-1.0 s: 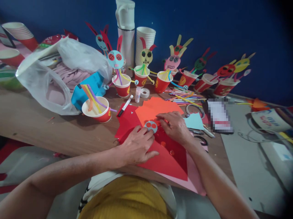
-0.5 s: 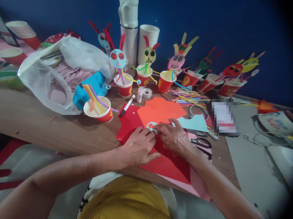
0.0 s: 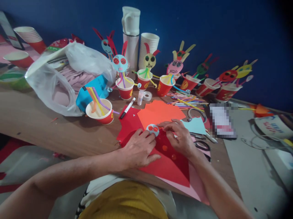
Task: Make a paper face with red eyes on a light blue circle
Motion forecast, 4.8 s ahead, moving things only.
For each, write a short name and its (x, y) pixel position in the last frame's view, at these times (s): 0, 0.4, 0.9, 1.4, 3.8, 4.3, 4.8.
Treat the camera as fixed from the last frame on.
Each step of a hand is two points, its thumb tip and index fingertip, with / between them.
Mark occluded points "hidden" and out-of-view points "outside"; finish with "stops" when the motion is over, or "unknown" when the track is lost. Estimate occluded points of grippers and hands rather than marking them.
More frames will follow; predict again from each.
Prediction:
right hand: (168, 132)/(163, 131) (164, 135)/(155, 132) (166, 134)/(161, 134) (173, 128)/(169, 128) (173, 125)/(169, 121) (176, 125)/(171, 121) (186, 116)/(182, 117)

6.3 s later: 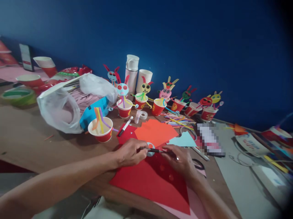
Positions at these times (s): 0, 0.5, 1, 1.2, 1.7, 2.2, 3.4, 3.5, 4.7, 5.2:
clear pen with black grip: (163, 151) (168, 153) (183, 140) (173, 149) (163, 158) (170, 141) (160, 156) (160, 156) (160, 150) (168, 138)
left hand: (146, 151)/(144, 157) (152, 158)/(151, 159) (150, 161)/(149, 160) (147, 165)/(146, 163) (148, 164)/(145, 162) (150, 164)/(147, 163) stops
right hand: (163, 154)/(162, 149) (166, 154)/(159, 150) (182, 141)/(177, 136) (166, 148)/(161, 145) (161, 156)/(153, 153) (162, 138)/(159, 140) (155, 151)/(148, 150) (155, 152)/(148, 151) (156, 146)/(150, 143) (156, 138)/(156, 139)

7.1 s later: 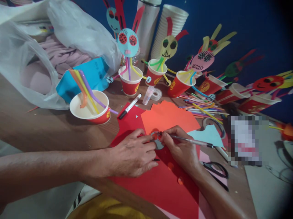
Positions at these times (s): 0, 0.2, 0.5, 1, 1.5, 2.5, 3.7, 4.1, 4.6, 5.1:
clear pen with black grip: (185, 140) (185, 140) (187, 137) (188, 139) (187, 139) (187, 138) (189, 139) (189, 139) (190, 139) (195, 138)
right hand: (164, 134)/(164, 137) (164, 134)/(164, 137) (167, 131)/(167, 136) (167, 133)/(168, 138) (167, 134)/(167, 139) (167, 132)/(167, 136) (168, 134)/(169, 139) (168, 133)/(168, 138) (169, 133)/(169, 139) (174, 130)/(175, 135)

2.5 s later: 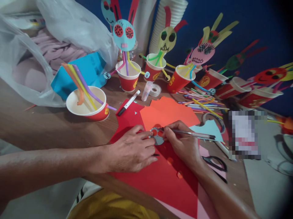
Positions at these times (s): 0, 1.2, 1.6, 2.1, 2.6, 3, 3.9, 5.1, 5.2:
clear pen with black grip: (186, 133) (188, 134) (188, 134) (189, 134) (194, 132) (190, 155) (202, 159) (189, 140) (189, 141)
right hand: (166, 128)/(166, 132) (167, 130)/(168, 134) (167, 129)/(167, 134) (168, 128)/(168, 134) (173, 126)/(174, 130) (172, 138)/(166, 134) (177, 145)/(169, 133) (169, 134)/(167, 135) (169, 134)/(166, 135)

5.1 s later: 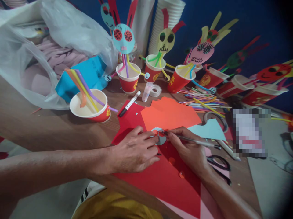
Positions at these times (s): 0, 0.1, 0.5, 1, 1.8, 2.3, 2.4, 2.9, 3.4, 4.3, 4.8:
clear pen with black grip: (190, 140) (191, 140) (190, 140) (193, 138) (190, 139) (191, 140) (191, 140) (201, 141) (197, 141) (194, 141) (193, 142)
right hand: (170, 134)/(168, 135) (170, 134)/(168, 135) (171, 133)/(169, 135) (173, 132)/(171, 133) (170, 132)/(168, 134) (170, 132)/(169, 133) (170, 132)/(169, 133) (179, 132)/(178, 130) (174, 134)/(174, 136) (172, 133)/(172, 134) (172, 133)/(171, 135)

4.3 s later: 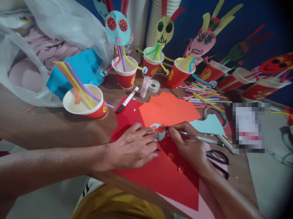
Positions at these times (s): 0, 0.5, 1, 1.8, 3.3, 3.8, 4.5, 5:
clear pen with black grip: (193, 136) (192, 138) (197, 136) (195, 137) (200, 138) (197, 137) (196, 137) (199, 137)
right hand: (170, 128)/(170, 130) (170, 129)/(170, 131) (175, 128)/(175, 130) (172, 129)/(172, 130) (176, 131)/(176, 132) (174, 130)/(175, 132) (174, 129)/(174, 131) (176, 129)/(176, 131)

